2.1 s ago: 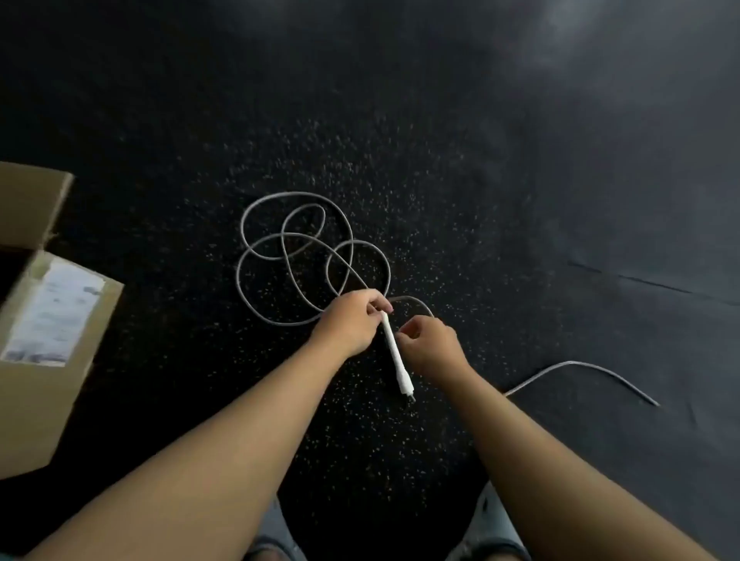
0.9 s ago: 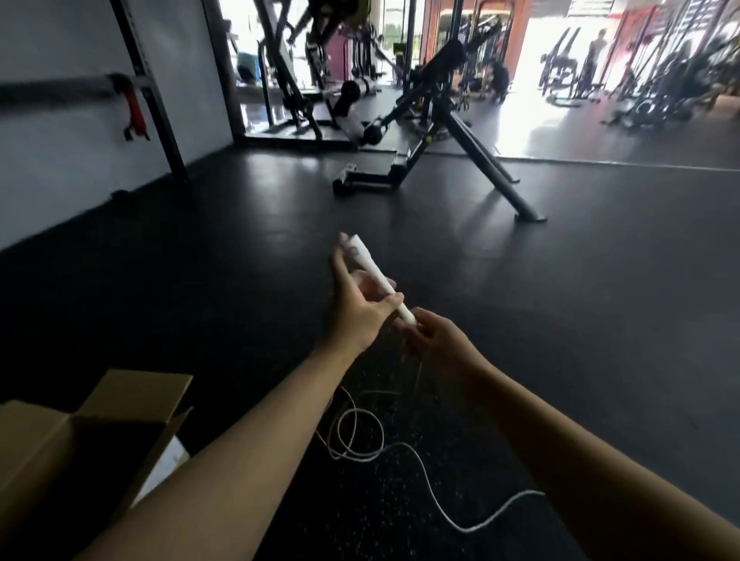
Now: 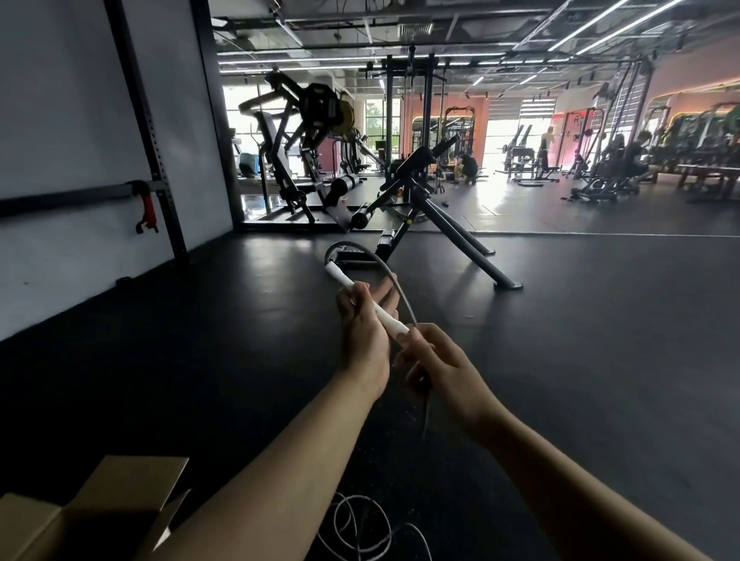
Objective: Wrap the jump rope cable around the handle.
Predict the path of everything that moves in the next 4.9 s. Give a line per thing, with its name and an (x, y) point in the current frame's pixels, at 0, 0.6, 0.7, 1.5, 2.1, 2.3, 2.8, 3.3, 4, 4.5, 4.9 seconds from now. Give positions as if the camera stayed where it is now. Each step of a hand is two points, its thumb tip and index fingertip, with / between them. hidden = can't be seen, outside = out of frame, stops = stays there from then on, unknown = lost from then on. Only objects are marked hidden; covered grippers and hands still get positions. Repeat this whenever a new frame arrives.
grey jump rope with white handle: (379, 312) (396, 312) (377, 346) (396, 282) (420, 302) (429, 300) (406, 279) (414, 313) (416, 331) (417, 275) (424, 290)
left hand: (362, 285)/(377, 287) (414, 344)/(404, 318) (423, 339)/(410, 334) (360, 255)/(383, 264) (436, 274)/(431, 310) (434, 278)/(425, 312) (381, 241)/(404, 249) (405, 290)/(386, 238) (446, 300)/(457, 282) (396, 241)/(400, 251) (419, 293)/(409, 244)
right hand: (412, 331)/(396, 335) (410, 312)/(407, 311) (414, 309)/(417, 308) (426, 290)/(416, 319) (435, 288)/(440, 314) (454, 270)/(454, 317) (440, 274)/(418, 298) (440, 298)/(441, 303) (479, 258)/(467, 303) (445, 269)/(425, 303) (436, 269)/(441, 306)

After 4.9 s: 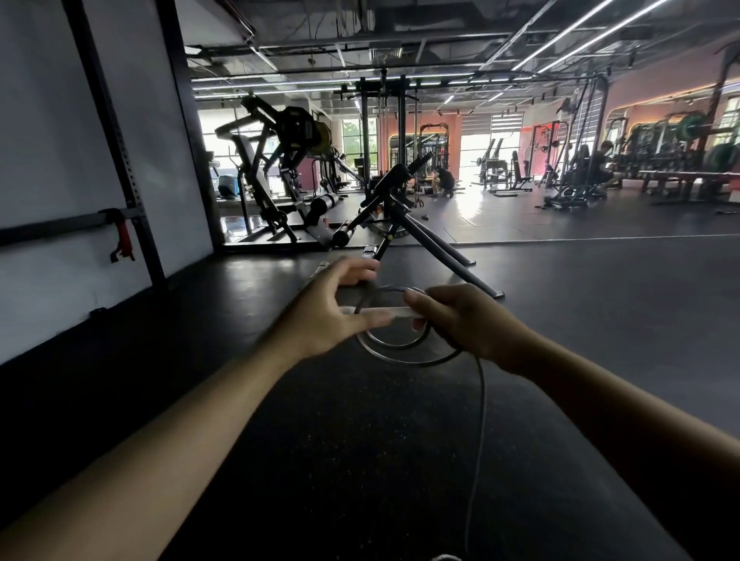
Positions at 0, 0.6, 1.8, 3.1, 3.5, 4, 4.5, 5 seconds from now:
grey jump rope with white handle: (398, 315) (408, 306) (396, 333) (391, 270) (388, 308) (392, 258) (382, 242) (383, 268)
left hand: (392, 318)/(380, 269) (418, 270)/(402, 307) (438, 333)/(440, 270) (382, 253)/(363, 248) (429, 306)/(406, 303) (390, 218)/(383, 248) (355, 233)/(387, 261) (415, 287)/(416, 206)
right hand: (407, 293)/(415, 329) (469, 243)/(465, 310) (418, 291)/(427, 276) (418, 263)/(419, 296) (409, 274)/(413, 292) (463, 244)/(479, 290) (406, 257)/(397, 270) (406, 246)/(412, 256)

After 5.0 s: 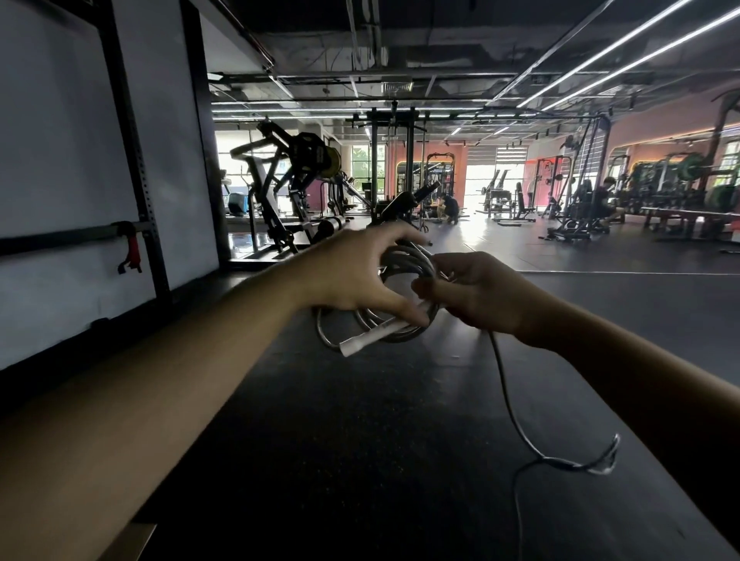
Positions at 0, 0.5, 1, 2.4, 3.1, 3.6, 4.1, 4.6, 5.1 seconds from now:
grey jump rope with white handle: (393, 303) (396, 316) (407, 259) (387, 269) (385, 274) (388, 322) (377, 303) (350, 293) (376, 293)
left hand: (424, 324)/(427, 245) (419, 298)/(413, 278) (402, 233)/(397, 242) (376, 230)/(380, 260) (378, 233)/(352, 219) (424, 340)/(433, 291) (396, 300)/(399, 286) (366, 279)/(359, 268) (406, 279)/(402, 261)
right hand: (416, 283)/(421, 292) (474, 260)/(469, 320) (439, 264)/(410, 299) (462, 252)/(445, 298) (415, 275)/(414, 289) (406, 307)/(406, 299) (472, 285)/(454, 272) (464, 256)/(458, 252) (422, 295)/(417, 278)

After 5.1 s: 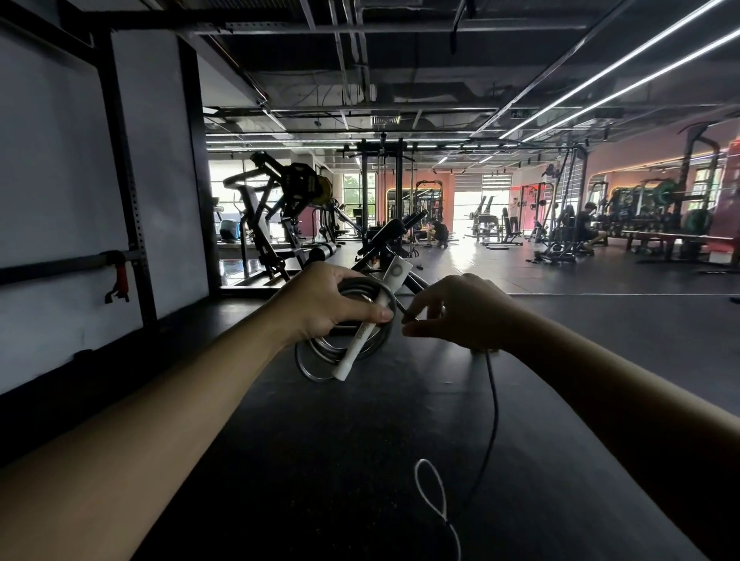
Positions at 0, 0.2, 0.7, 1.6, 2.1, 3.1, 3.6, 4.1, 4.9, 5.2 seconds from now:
grey jump rope with white handle: (361, 329) (359, 323) (354, 285) (373, 333) (364, 327) (360, 327) (357, 360) (350, 292) (382, 327) (377, 364)
left hand: (389, 316)/(385, 297) (385, 312)/(384, 296) (359, 256)/(348, 262) (384, 313)/(370, 267) (373, 298)/(360, 321) (350, 303)/(335, 291) (393, 363)/(393, 325) (357, 257)/(355, 269) (389, 313)/(359, 237) (407, 362)/(384, 349)
right hand: (406, 330)/(401, 312) (410, 315)/(410, 311) (428, 250)/(413, 281) (369, 282)/(381, 304) (423, 272)/(416, 338) (388, 323)/(393, 335) (366, 326)/(389, 304) (451, 251)/(442, 301) (392, 296)/(400, 316) (375, 322)/(384, 328)

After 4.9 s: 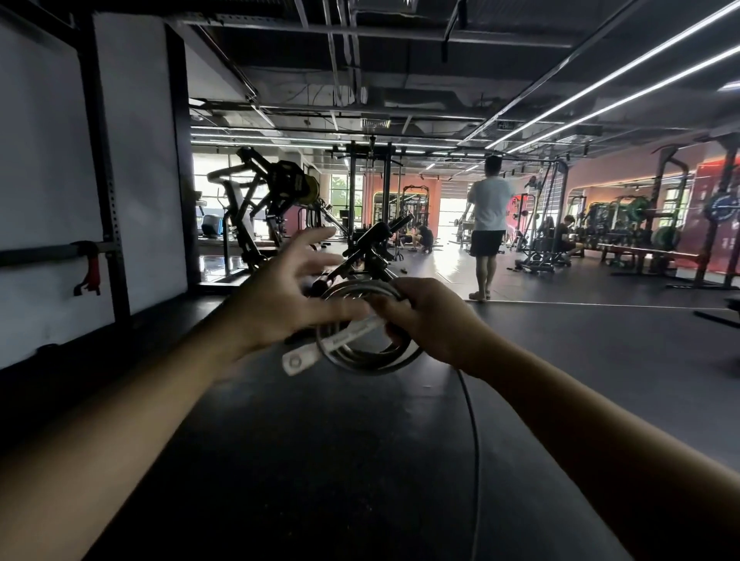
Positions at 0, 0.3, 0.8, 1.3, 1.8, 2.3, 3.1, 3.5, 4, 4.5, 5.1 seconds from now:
grey jump rope with white handle: (363, 329) (357, 366) (351, 316) (351, 293) (362, 327) (353, 367) (361, 305) (374, 316) (368, 324) (341, 275) (357, 314)
left hand: (370, 315)/(344, 237) (386, 365)/(365, 352) (360, 275)/(351, 306) (308, 268)/(361, 297) (364, 306)/(338, 247) (387, 376)/(396, 321) (348, 276)/(350, 279) (382, 316)/(364, 251) (387, 305)/(376, 313) (323, 257)/(356, 289) (373, 307)/(352, 229)
right hand: (375, 298)/(381, 319) (356, 324)/(365, 330) (431, 293)/(415, 337) (375, 306)/(360, 328) (385, 321)/(402, 327) (362, 347)/(376, 323) (384, 279)/(375, 304) (367, 277)/(382, 285) (408, 254)/(404, 305) (376, 271)/(354, 285) (378, 305)/(389, 309)

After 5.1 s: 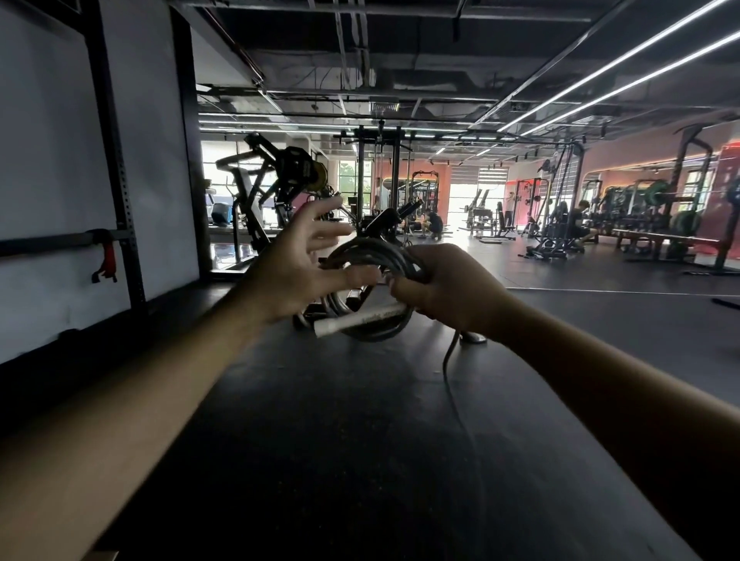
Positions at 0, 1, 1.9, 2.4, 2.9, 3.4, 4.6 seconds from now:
grey jump rope with white handle: (368, 294) (378, 310) (361, 304) (375, 339) (378, 282) (384, 264) (356, 334)
left hand: (385, 285)/(362, 209) (382, 277)/(375, 272) (343, 261)/(345, 276) (386, 352)/(380, 321) (382, 251)/(375, 272) (371, 256)/(389, 283) (384, 323)/(385, 285)
right hand: (388, 285)/(399, 290) (428, 248)/(398, 303) (365, 288)/(370, 291) (364, 313)/(371, 292) (457, 237)/(416, 287) (387, 293)/(376, 307) (448, 230)/(421, 277)

